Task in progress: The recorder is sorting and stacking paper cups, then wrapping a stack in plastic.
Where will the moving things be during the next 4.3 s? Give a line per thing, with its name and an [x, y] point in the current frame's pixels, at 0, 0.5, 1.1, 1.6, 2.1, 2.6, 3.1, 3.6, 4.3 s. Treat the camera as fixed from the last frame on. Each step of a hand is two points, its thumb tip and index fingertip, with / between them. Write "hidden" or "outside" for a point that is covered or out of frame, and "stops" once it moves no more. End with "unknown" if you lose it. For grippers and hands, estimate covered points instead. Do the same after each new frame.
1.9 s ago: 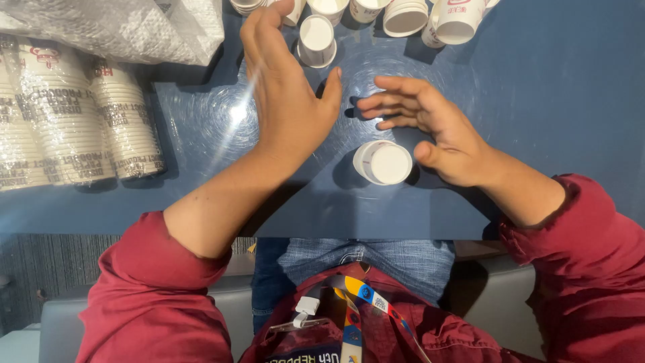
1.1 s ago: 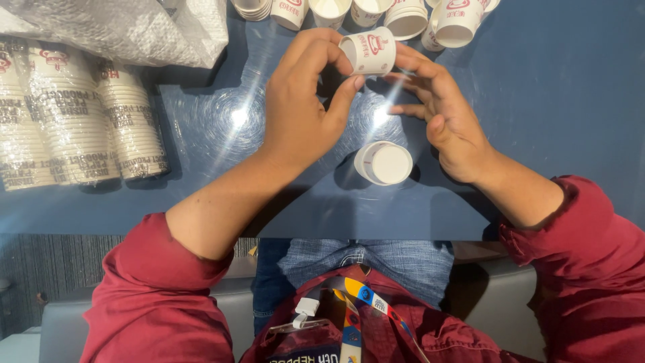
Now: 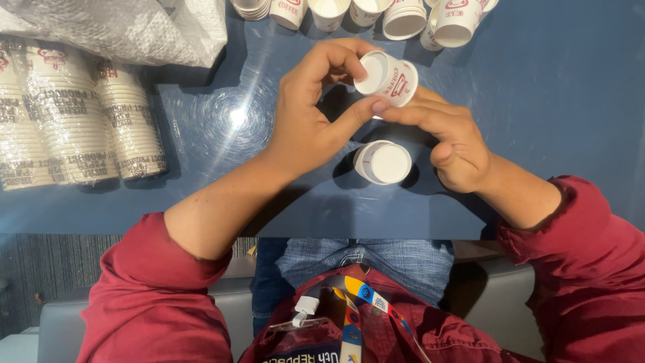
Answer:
white paper cup with red print: [387, 80] [391, 90] [407, 166] [404, 167] [393, 165] [388, 162] [390, 163] [385, 164] [384, 166]
left hand: [382, 102]/[356, 83] [378, 108]/[367, 84] [394, 191]/[401, 167] [385, 181]/[397, 169] [374, 179]/[379, 162] [376, 175]/[373, 159] [377, 179]/[372, 162] [378, 183]/[392, 129] [351, 89]/[336, 36]
right hand: [444, 150]/[383, 113] [423, 154]/[425, 94] [415, 182]/[443, 151] [409, 183]/[436, 152] [395, 178]/[416, 150] [396, 170]/[410, 147] [395, 177]/[413, 153] [399, 208]/[409, 149] [432, 113]/[403, 67]

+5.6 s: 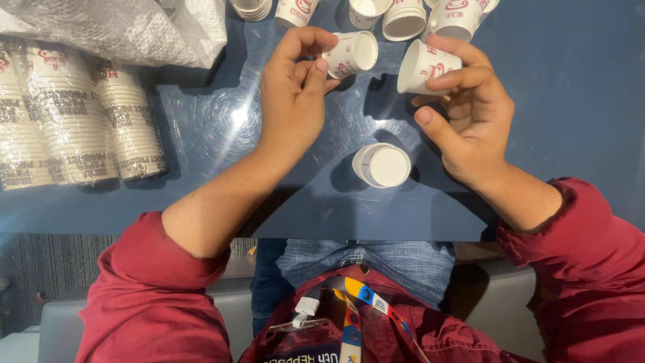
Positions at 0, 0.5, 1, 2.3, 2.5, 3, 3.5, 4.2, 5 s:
white paper cup with red print: [428, 69] [437, 75] [438, 74] [437, 132] [428, 172] [451, 161] [422, 169] [411, 164] [406, 165]
white paper cup with red print: [350, 54] [340, 67] [323, 31] stops
left hand: [324, 60]/[333, 41] [303, 56]/[313, 50] [366, 81]/[351, 80] [387, 180]/[417, 105] [403, 190]/[417, 142] [404, 209]/[421, 112] [400, 218]/[417, 146] [391, 181]/[402, 154] [386, 177]/[395, 159]
right hand: [420, 111]/[435, 90] [433, 101]/[449, 92] [435, 99]/[452, 90] [425, 161]/[467, 104] [424, 196]/[467, 151] [433, 191]/[491, 135] [403, 215]/[461, 147] [428, 182]/[452, 146] [415, 175]/[429, 151]

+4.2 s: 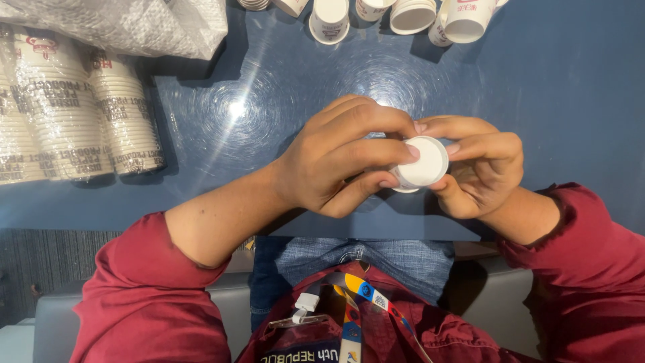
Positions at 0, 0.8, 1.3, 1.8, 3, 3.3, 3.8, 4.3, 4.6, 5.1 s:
white paper cup with red print: [419, 163] [412, 164] [409, 165] [404, 165] [399, 167] stops
white paper cup with red print: [330, 19] [330, 19] [330, 19] [330, 19] [330, 19] [355, 59] [390, 69] [417, 96] [436, 113] [507, 98]
left hand: [396, 180]/[409, 152] [391, 176]/[401, 157] [387, 177]/[396, 161] [385, 178]/[387, 161] [354, 87]/[360, 17] [354, 83]/[360, 50] [380, 88]/[371, 62] [391, 110]/[384, 99] [393, 115]/[406, 100] [402, 224]/[413, 143]
right hand: [433, 181]/[459, 144] [418, 173]/[434, 148] [419, 174]/[429, 151] [404, 179]/[423, 152] [399, 117]/[399, 72] [398, 120]/[400, 73] [411, 129]/[406, 81] [404, 139]/[431, 48] [421, 112]/[439, 63] [503, 90]/[540, 56]

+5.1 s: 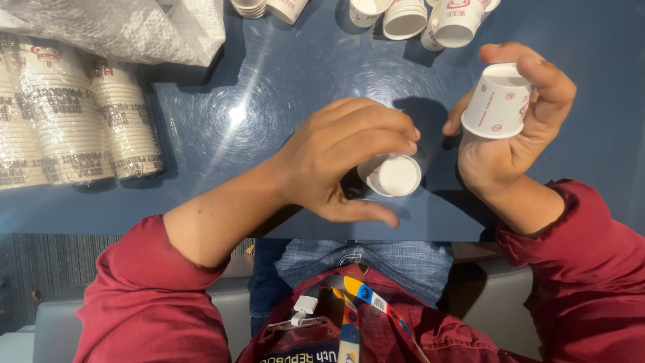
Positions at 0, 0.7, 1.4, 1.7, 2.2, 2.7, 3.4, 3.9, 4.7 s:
white paper cup with red print: [498, 101] [457, 115] [458, 135] [464, 126] [443, 122] [417, 140] [406, 146] [406, 147] [402, 155]
left hand: [399, 225]/[409, 145] [392, 222]/[421, 125] [415, 215]/[411, 95] [413, 188]/[412, 93] [395, 205]/[417, 131] [401, 167]/[400, 133] [389, 165]/[390, 139] [392, 163]/[396, 137] [387, 175]/[388, 155]
right hand: [497, 94]/[531, 61] [453, 97]/[499, 98] [442, 152]/[462, 149] [448, 142]/[450, 150] [443, 157]/[457, 137] [438, 156]/[500, 98] [425, 168]/[444, 128] [427, 160]/[439, 126] [421, 157]/[426, 137]

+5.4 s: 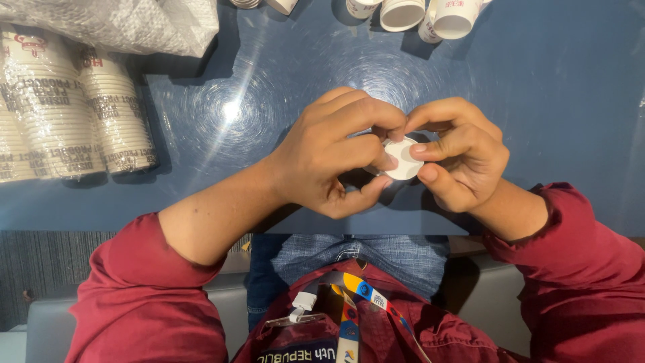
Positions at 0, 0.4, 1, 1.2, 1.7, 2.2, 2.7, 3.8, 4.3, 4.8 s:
white paper cup with red print: [363, 7] [363, 7] [363, 7] [363, 7] [374, 28] [399, 60] [410, 80] [448, 116] [424, 153] [411, 156]
left hand: [390, 181]/[379, 165] [391, 186]/[387, 158] [350, 67]/[380, 24] [338, 72]/[377, 33] [360, 67]/[362, 49] [375, 83]/[375, 46] [385, 101]/[371, 71] [388, 214]/[415, 146] [392, 170]/[403, 150] [389, 174]/[396, 153]
right hand: [422, 165]/[421, 149] [425, 170]/[423, 145] [412, 209]/[377, 97] [462, 151]/[387, 75] [447, 104]/[408, 50] [438, 123]/[433, 65] [445, 145]/[441, 80] [470, 131]/[481, 94] [425, 170]/[454, 126] [419, 170]/[427, 136]

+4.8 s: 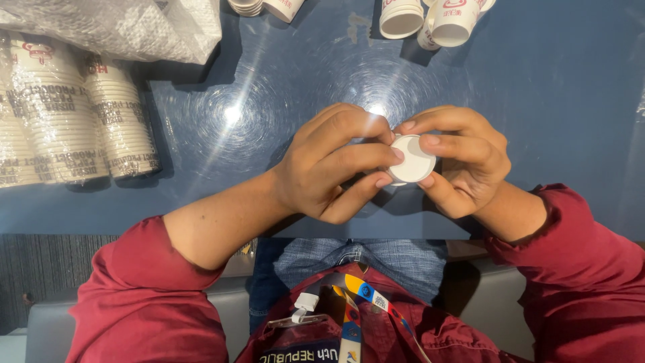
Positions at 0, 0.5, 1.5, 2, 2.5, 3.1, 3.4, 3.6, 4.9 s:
white paper cup with red print: [283, 8] [283, 8] [283, 8] outside [369, 8] [388, 10] [376, 55] [386, 66] [462, 71]
left hand: [388, 176]/[394, 155] [386, 175]/[386, 156] [346, 71]/[327, 27] [328, 50]/[313, 3] [369, 80]/[373, 13] [375, 100]/outside [367, 62]/[372, 20] [369, 60]/[377, 39] [318, 48]/outside
right hand: [418, 172]/[425, 139] [414, 166]/[421, 139] [457, 148]/[446, 53] [444, 109]/[398, 55] [440, 98]/[396, 52] [425, 71]/[402, 30] [397, 86]/[388, 44] [385, 99]/[395, 48] [484, 90]/[471, 51]

